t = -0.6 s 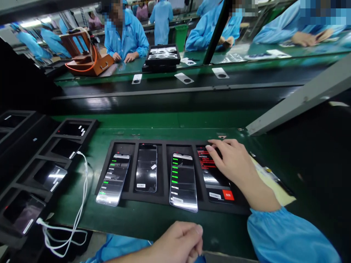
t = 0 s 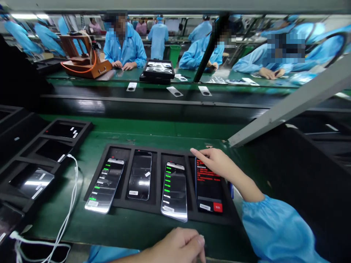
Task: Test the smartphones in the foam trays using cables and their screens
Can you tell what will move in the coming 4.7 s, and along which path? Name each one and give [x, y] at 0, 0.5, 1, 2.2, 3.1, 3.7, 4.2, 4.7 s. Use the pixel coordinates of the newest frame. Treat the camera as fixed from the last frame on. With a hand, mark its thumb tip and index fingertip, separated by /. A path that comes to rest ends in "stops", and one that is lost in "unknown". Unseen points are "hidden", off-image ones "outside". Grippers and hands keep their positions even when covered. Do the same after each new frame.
white charging cable: [187, 228] [199, 236] outside [208, 262] [205, 259] stops
blue-edged smartphone: [208, 186] [212, 201] [216, 204] [214, 205] stops
left hand: [207, 234]/[199, 260] [209, 237]/[207, 256] [221, 247]/outside [229, 246]/[228, 249] [225, 242]/[224, 243] [224, 241]/[221, 246] [226, 243]/[225, 248] [225, 245]/[225, 250]
right hand: [191, 150]/[210, 162] [198, 160]/[205, 175] [208, 164]/[202, 171] [208, 206]/[209, 178] [216, 195]/[209, 179] [213, 194]/[207, 178] [215, 194]/[208, 178] [210, 200]/[209, 181]

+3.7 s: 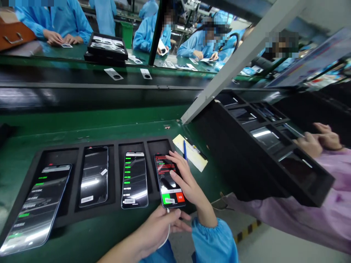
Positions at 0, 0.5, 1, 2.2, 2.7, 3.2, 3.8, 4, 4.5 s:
blue-edged smartphone: [169, 180] [174, 181] [173, 184] [150, 192] [151, 190] [150, 192] [151, 191] [155, 189] [173, 189]
left hand: [181, 209]/[180, 211] [182, 210]/[183, 211] [182, 212]/[183, 213] [170, 211]/[177, 218] [169, 209]/[177, 218] [168, 209]/[177, 219] [168, 210]/[180, 219] [169, 210]/[181, 215] [173, 213]/[180, 215]
right hand: [171, 171]/[165, 158] [172, 170]/[166, 158] [169, 177]/[167, 160] [165, 191]/[165, 167] [165, 191]/[166, 167] [166, 187]/[166, 166] [168, 186]/[166, 167] [167, 187]/[167, 166] [165, 188]/[165, 166]

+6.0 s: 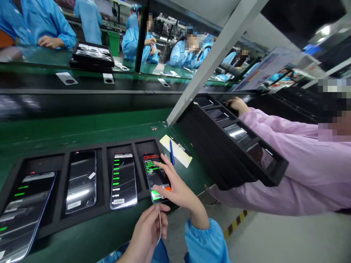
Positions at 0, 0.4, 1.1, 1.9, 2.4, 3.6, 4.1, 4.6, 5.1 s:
white charging cable: [161, 229] hidden hidden [161, 216] stops
blue-edged smartphone: [157, 178] [156, 178] [147, 165] stops
left hand: [161, 205]/[167, 210] [159, 202]/[164, 213] [155, 199]/[164, 213] [142, 255]/[150, 234] [24, 235]/[15, 207] outside outside outside outside
right hand: [152, 186]/[152, 164] [155, 182]/[153, 164] [156, 179]/[153, 164] [158, 180]/[153, 168] [129, 180]/[124, 171] unknown

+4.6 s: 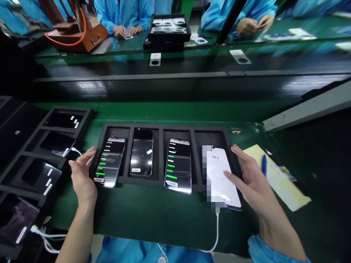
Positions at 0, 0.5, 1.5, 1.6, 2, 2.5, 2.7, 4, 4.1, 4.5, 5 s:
white test cable: [77, 151] [77, 151] [77, 151] [77, 151] [77, 151] [77, 151] [77, 151] [77, 151] [77, 151] [99, 174] [107, 169]
white test cable: [49, 240] [49, 240] [49, 240] [49, 240] [49, 240] [49, 240] [49, 240] [49, 240] [49, 240] [57, 244] [52, 258]
left hand: [70, 159]/[95, 154] [71, 159]/[95, 155] [70, 163]/[95, 159] [71, 162]/[95, 159] [71, 163]/[95, 160] [71, 163]/[95, 160] [71, 162]/[95, 160] [9, 236]/[24, 253] [17, 240]/[39, 244] [37, 221]/[47, 219] outside/[54, 223]
right hand: [225, 169]/[229, 149] [227, 172]/[226, 152] [232, 167]/[232, 152] [231, 167]/[232, 152] [230, 167]/[231, 152] [227, 168]/[230, 153] [223, 172]/[228, 153] unknown

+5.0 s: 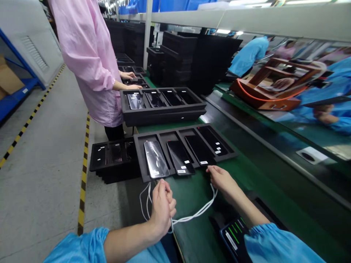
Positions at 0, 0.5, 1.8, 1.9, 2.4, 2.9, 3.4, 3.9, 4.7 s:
black foam tray with four phones: [185, 151] [185, 151] [179, 152] [178, 152] [185, 153] [196, 154] outside outside outside
white test cable: [208, 203] [204, 206] [211, 219] stops
white test cable: [171, 223] [180, 237] [195, 232] stops
left hand: [167, 176]/[167, 190] [183, 187]/[182, 199] [220, 224]/[222, 208] [202, 212]/[208, 201] [149, 159]/[137, 154] [142, 137]/[149, 138] [277, 168]/[270, 170] [277, 195]/[273, 190] [269, 192]/[257, 185]
right hand: [205, 166]/[207, 171] [209, 162]/[209, 174] [200, 142]/[214, 137] [201, 143]/[215, 137] [220, 142]/[226, 142] [267, 162]/[276, 173] outside unknown

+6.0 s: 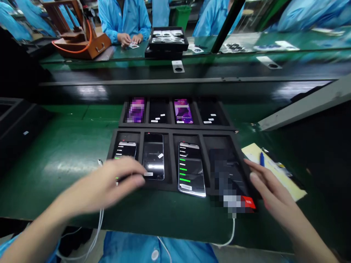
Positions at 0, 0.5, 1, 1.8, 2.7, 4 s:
white charging cable: [233, 235] [245, 230] [214, 211] [190, 233] [191, 230] [190, 229]
left hand: [145, 172]/[147, 167] [235, 202]/[235, 203] [218, 206]/[218, 220] [190, 197]/[194, 203] [198, 197]/[201, 205] [192, 197]/[200, 208]

